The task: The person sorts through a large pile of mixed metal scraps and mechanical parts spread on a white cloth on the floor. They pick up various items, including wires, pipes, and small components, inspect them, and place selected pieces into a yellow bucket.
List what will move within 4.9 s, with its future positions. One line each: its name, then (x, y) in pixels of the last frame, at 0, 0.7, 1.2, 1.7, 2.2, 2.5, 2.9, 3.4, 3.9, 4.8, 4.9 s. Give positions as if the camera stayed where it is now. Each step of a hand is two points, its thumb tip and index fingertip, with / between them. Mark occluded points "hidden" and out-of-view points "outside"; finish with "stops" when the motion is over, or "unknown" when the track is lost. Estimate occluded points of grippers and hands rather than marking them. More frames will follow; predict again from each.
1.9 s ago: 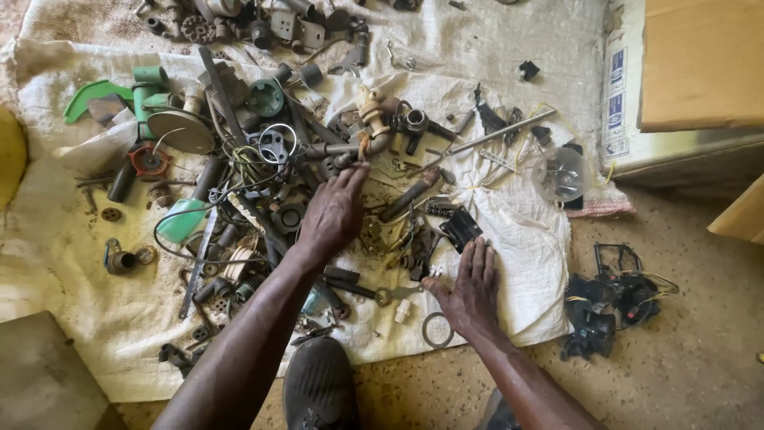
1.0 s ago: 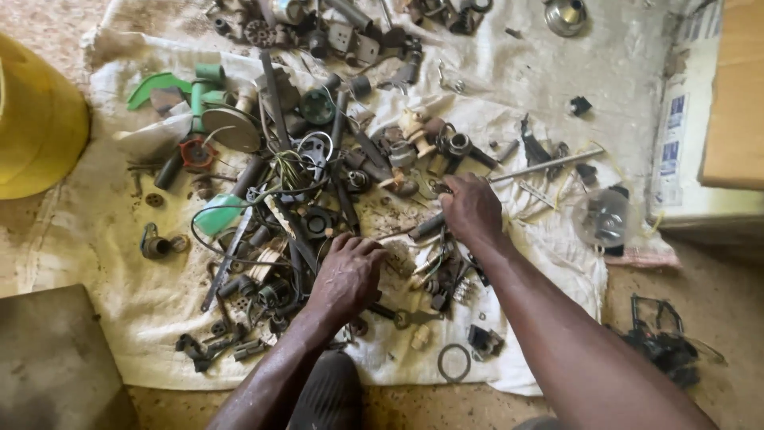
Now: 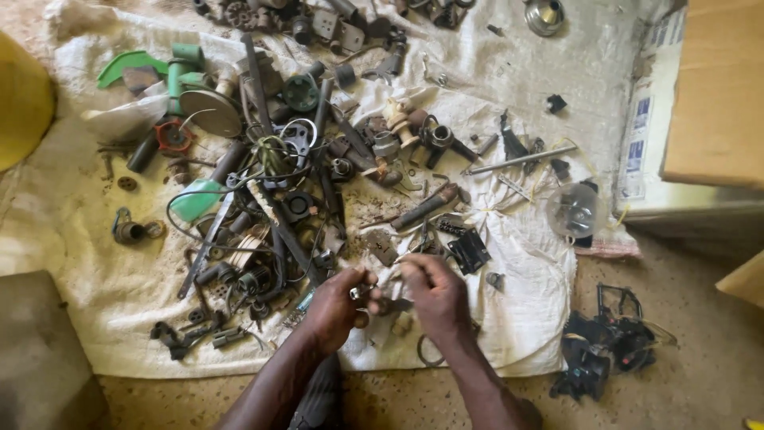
flat wrench-shaped metal piece: (400, 299) (400, 299) (374, 350) (383, 345) stops
handful of small metal scraps: (359, 293) (334, 275) (329, 271) (328, 269) (331, 266) (330, 264) (352, 286) (335, 276) (288, 242) (355, 278) (354, 281)
left hand: (363, 271)/(376, 281) (339, 253)/(346, 262) (334, 248)/(343, 257) (333, 244)/(341, 254) (336, 241)/(345, 252) (335, 240)/(348, 247) (353, 256)/(374, 272) (339, 248)/(348, 264) (283, 206)/(297, 224) (353, 248)/(366, 265) (359, 251)/(368, 272)
right hand: (404, 268)/(404, 261) (460, 272)/(462, 271) (377, 305)/(374, 294) (445, 270)/(450, 268) (417, 308)/(405, 304) (363, 366)/(365, 380) (373, 307)/(377, 299) (385, 251)/(393, 234) (372, 247)/(372, 240) (384, 246)/(378, 241) (418, 224)/(410, 209)

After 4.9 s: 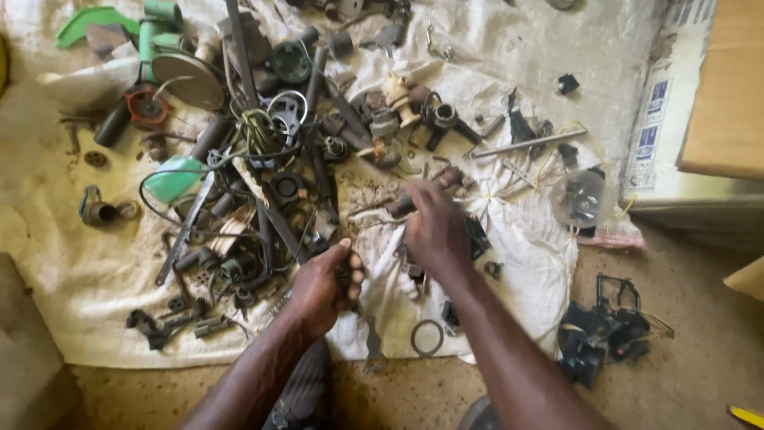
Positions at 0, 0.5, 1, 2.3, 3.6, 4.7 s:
grey pipe with rusty end: (425, 192) (422, 224) (414, 272) (405, 270) stops
black ribbed plastic block: (476, 238) (477, 236) (486, 277) (477, 280) stops
handful of small metal scraps: (343, 274) (343, 282) (347, 284) (346, 284) (352, 287) (371, 283)
left hand: (348, 241)/(358, 264) (350, 250)/(357, 273) (356, 252)/(361, 274) (353, 250)/(363, 275) (358, 254)/(367, 279) (371, 259)/(385, 269)
right hand: (412, 213)/(404, 196) (419, 253)/(428, 255) (415, 268)/(419, 264) (466, 191)/(473, 165) (466, 185)/(463, 175) (421, 258)/(422, 249)

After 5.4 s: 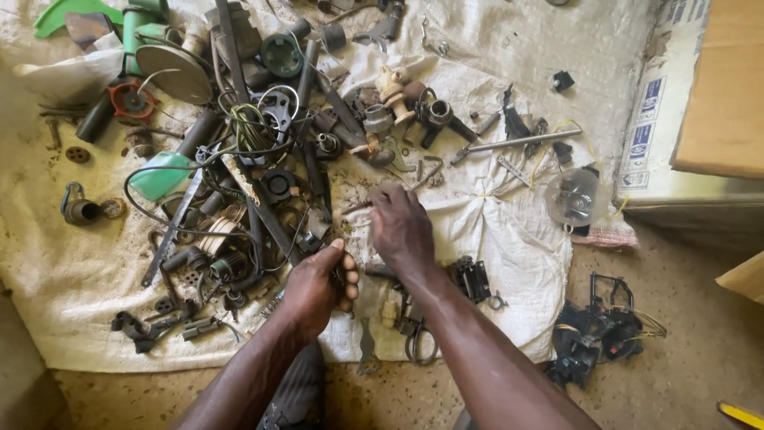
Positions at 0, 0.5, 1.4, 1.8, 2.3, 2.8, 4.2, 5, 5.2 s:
handful of small metal scraps: (339, 277) (350, 269) (346, 278) (348, 289) (345, 283) (362, 282) (355, 276) (363, 271) (363, 272)
small bent metal rod: (427, 172) (427, 172) (387, 226) (349, 297) (349, 301) (361, 295) hidden hidden hidden
left hand: (340, 242)/(349, 268) (342, 238)/(357, 271) (340, 249)/(368, 253) (346, 255)/(366, 270) (338, 246)/(366, 264) (363, 251)/(378, 270) (335, 227)/(369, 245) (369, 242)/(380, 243) (370, 247)/(381, 239)
right hand: (375, 211)/(370, 198) (359, 266)/(355, 261) (401, 228)/(396, 219) (419, 179)/(415, 168) (417, 183)/(416, 196) (427, 184)/(426, 175) (365, 259)/(362, 253) (399, 194)/(400, 200) (405, 190)/(402, 189)

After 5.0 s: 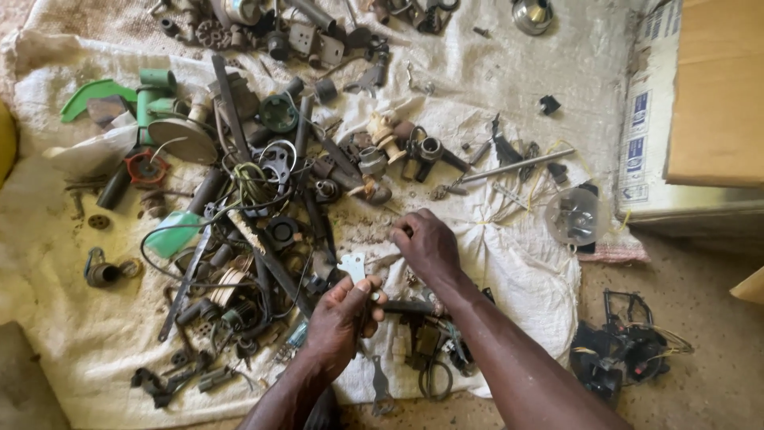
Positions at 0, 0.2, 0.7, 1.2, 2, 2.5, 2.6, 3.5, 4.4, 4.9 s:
handful of small metal scraps: (364, 311) (364, 311) (358, 316) (359, 297) (78, 183) hidden hidden hidden hidden hidden
pale flat metal plate: (353, 268) (355, 270) (353, 272) (344, 260) (25, 140) hidden hidden hidden hidden hidden
long dark flat bar: (270, 263) (270, 263) (270, 263) (270, 263) (270, 263) (270, 263) (270, 263) (436, 224) (440, 233) (440, 233)
bent black tube: hidden hidden hidden hidden (260, 288) (260, 288) (260, 288) hidden (189, 234) (248, 225)
grey metal elbow fitting: hidden hidden hidden hidden hidden hidden hidden hidden (391, 242) (365, 240)
left hand: (368, 281)/(379, 281) (369, 287)/(381, 277) (359, 287)/(376, 286) (354, 276)/(368, 264) (56, 157)/(90, 200) outside outside (268, 274)/(240, 252) (204, 218)/(164, 185) (241, 203)/(206, 187)
right hand: (395, 230)/(398, 235) (401, 226)/(398, 224) (420, 203)/(420, 195) (379, 237)/(382, 237) (392, 280)/(389, 270) (389, 299)/(382, 296) (384, 295)/(383, 288) (466, 261)/(478, 246) (403, 257)/(406, 218) (338, 305)/(339, 284)

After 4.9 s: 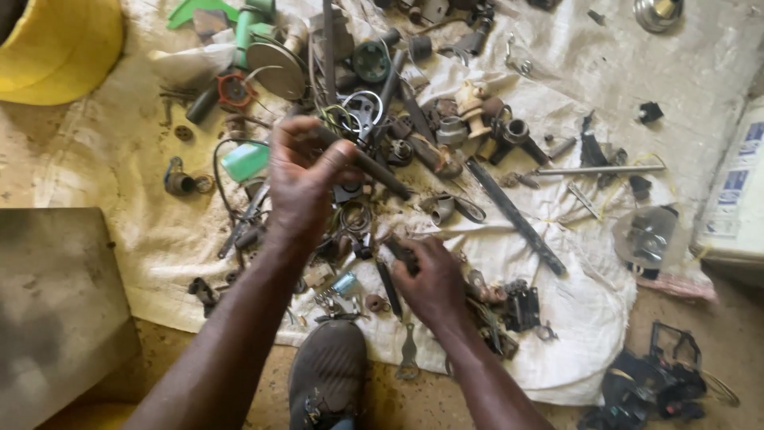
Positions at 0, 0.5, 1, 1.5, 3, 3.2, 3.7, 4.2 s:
bent black tube: (364, 161) (444, 218) stops
left hand: (344, 141)/(312, 119) (358, 238)/(364, 236) (373, 217)/(393, 221) (304, 199)/(317, 192) (279, 189)/(298, 209) (234, 173)/(249, 166) (259, 191)/(266, 184) (249, 200)/(253, 185)
right hand: (395, 266)/(399, 246) (430, 245)/(430, 238) (396, 241)/(394, 234) (406, 247)/(402, 234) (386, 263)/(384, 257) (309, 269)/(329, 238) (423, 213)/(430, 195) (357, 318)/(352, 295)

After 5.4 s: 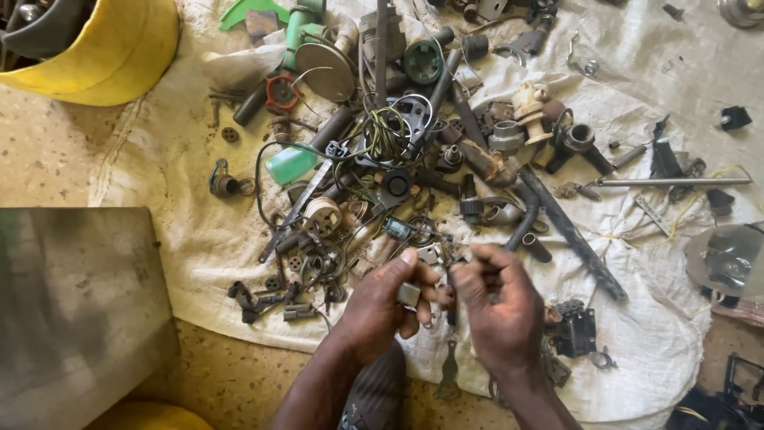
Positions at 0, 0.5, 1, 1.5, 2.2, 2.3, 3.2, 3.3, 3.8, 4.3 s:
small black square fan: (396, 185) (396, 185) (396, 185) (396, 185) (431, 190) (432, 189) hidden hidden hidden (464, 211)
small light-blue component: (399, 229) (399, 229) (399, 229) (431, 233) (468, 236) (456, 236) hidden hidden hidden hidden
beige ribbed ceramic cylinder: (322, 215) (322, 215) (322, 215) (322, 215) (322, 215) (323, 209) (369, 244) hidden hidden hidden
left hand: (413, 251)/(434, 280) (379, 252)/(390, 278) (423, 282)/(427, 304) (413, 289)/(411, 306) (348, 221)/(357, 212) (316, 212)/(318, 188) (370, 237)/(375, 235) (381, 235)/(380, 230) (360, 186)/(365, 192) (403, 253)/(412, 252)
right hand: (463, 270)/(475, 250) (507, 285)/(505, 274) (469, 335)/(471, 323) (368, 248)/(348, 223) (452, 230)/(455, 225) (436, 227)/(438, 219) (393, 215)/(405, 201) (399, 203)/(406, 193) (460, 202)/(466, 196) (408, 260)/(414, 255)

